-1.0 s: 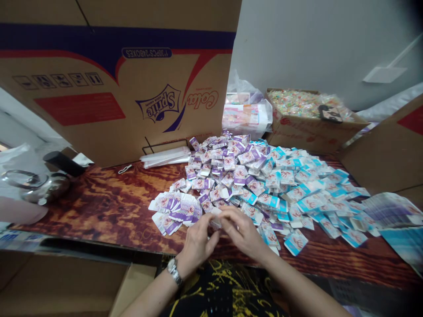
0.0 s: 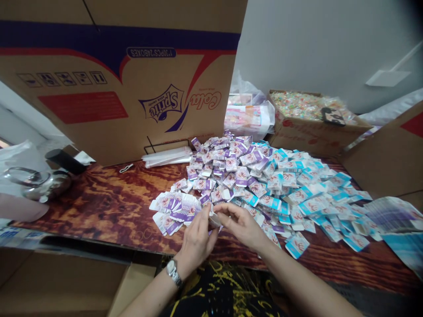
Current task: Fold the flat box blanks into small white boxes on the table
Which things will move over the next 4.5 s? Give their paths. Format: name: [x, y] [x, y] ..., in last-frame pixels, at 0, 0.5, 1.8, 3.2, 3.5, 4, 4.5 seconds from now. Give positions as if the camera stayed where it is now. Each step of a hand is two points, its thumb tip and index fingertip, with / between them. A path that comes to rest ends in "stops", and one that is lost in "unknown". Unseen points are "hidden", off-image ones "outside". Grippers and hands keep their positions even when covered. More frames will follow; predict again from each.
stack of flat purple-white box blanks: [176, 211] [176, 211] [175, 211] [174, 212] [179, 212] [177, 212] [167, 207]
left hand: [213, 227]/[211, 205] [213, 228]/[210, 205] [159, 236]/[155, 232] [169, 199]/[166, 203] [168, 203]/[162, 206] [173, 204]/[166, 204] [165, 204]/[157, 201]
right hand: [218, 216]/[213, 213] [219, 216]/[212, 215] [180, 199]/[179, 195] [177, 206]/[172, 201] [196, 205]/[190, 199] [192, 218]/[191, 204] [185, 214]/[181, 194]

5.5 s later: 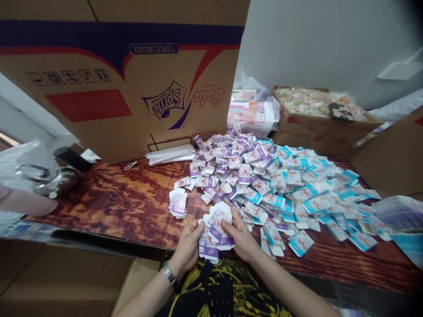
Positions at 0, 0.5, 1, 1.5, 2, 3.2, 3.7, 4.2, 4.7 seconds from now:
small purple-white box: hidden hidden hidden hidden hidden [213, 216] [215, 215] [214, 216] [213, 203]
left hand: [207, 222]/[210, 220] [205, 224]/[207, 223] [205, 219]/[207, 215] [209, 222]/[211, 212] [210, 230]/[209, 212] [212, 229]/[210, 213] [213, 225]/[211, 208] [213, 225]/[211, 203] [213, 218]/[203, 193]
right hand: [224, 219]/[226, 202] [226, 212]/[231, 195] [218, 223]/[221, 203] [211, 229]/[214, 203] [215, 225]/[213, 207] [216, 219]/[216, 222] [222, 222]/[215, 217] [219, 213]/[214, 211] [222, 196]/[220, 183]

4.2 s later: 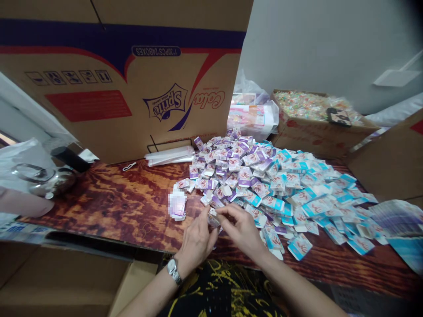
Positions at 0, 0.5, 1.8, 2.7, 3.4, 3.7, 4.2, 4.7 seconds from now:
small purple-white box: [213, 218] [212, 206] hidden hidden hidden hidden hidden hidden
small purple-white box: hidden hidden [208, 215] [211, 205] [250, 164] stops
left hand: [213, 227]/[210, 205] [213, 220]/[203, 196] [208, 225]/[204, 209] [213, 224]/[200, 197] [209, 237]/[206, 216] [207, 227]/[205, 211] [211, 230]/[210, 216] [208, 227]/[207, 205]
right hand: [219, 215]/[214, 213] [222, 198]/[220, 185] [216, 221]/[209, 218] [224, 199]/[223, 187] [213, 224]/[212, 225] [213, 222]/[210, 212] [216, 213]/[210, 212] [214, 222]/[206, 215]

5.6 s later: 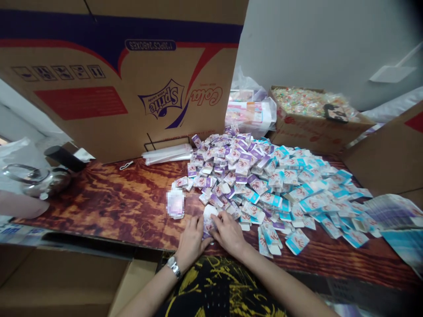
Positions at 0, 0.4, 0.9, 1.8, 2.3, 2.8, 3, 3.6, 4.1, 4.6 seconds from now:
small purple-white box: hidden hidden [221, 238] [221, 238] [219, 241] [219, 241] [218, 238] [213, 215] stops
left hand: [208, 237]/[205, 216] [207, 230]/[205, 213] [208, 227]/[209, 212] [209, 223]/[202, 201] [212, 235]/[211, 219] [210, 240]/[212, 225] [210, 243]/[212, 228] [211, 232]/[209, 210] [206, 220]/[206, 205] [205, 219]/[207, 204]
right hand: [213, 230]/[211, 219] [211, 217]/[209, 218] [218, 214]/[211, 210] [235, 192]/[231, 182] [221, 228]/[220, 228] [226, 234]/[224, 234] [222, 240]/[220, 231] [214, 219]/[218, 224] [213, 220]/[212, 219] [212, 220]/[211, 220]

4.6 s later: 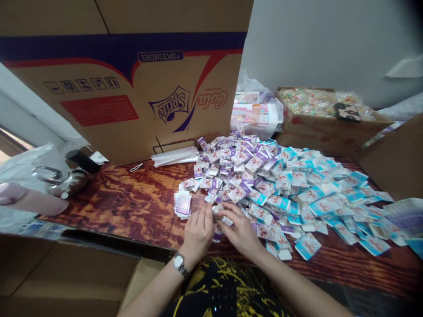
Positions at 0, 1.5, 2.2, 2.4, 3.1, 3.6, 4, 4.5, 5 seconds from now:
left hand: [211, 219]/[212, 204] [215, 224]/[211, 203] [215, 230]/[212, 212] [214, 233]/[212, 216] [213, 225]/[212, 208] [214, 226]/[215, 212] [211, 223]/[207, 203] [211, 224]/[208, 209] [214, 233]/[212, 211]
right hand: [217, 221]/[217, 220] [220, 212]/[214, 211] [224, 211]/[223, 200] [219, 229]/[217, 217] [220, 218]/[217, 213] [221, 210]/[216, 209] [217, 219]/[209, 213] [228, 192]/[229, 180] [219, 222]/[217, 217]

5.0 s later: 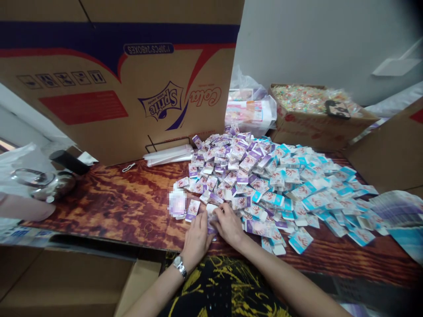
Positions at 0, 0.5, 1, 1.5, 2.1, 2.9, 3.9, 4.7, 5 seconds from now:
small purple-white box: [211, 214] [209, 214] [210, 218] [208, 204] hidden hidden hidden hidden hidden
left hand: [210, 232]/[208, 210] [208, 223]/[203, 205] [210, 225]/[207, 207] [210, 221]/[198, 198] [212, 234]/[210, 213] [210, 226]/[210, 214] [209, 224]/[205, 207] [208, 224]/[205, 206] [212, 226]/[209, 214]
right hand: [215, 220]/[213, 215] [215, 221]/[210, 214] [212, 213]/[209, 212] [216, 199]/[215, 184] [216, 223]/[214, 217] [219, 210]/[212, 207] [221, 197]/[222, 185] [216, 221]/[211, 211] [220, 214]/[213, 209]

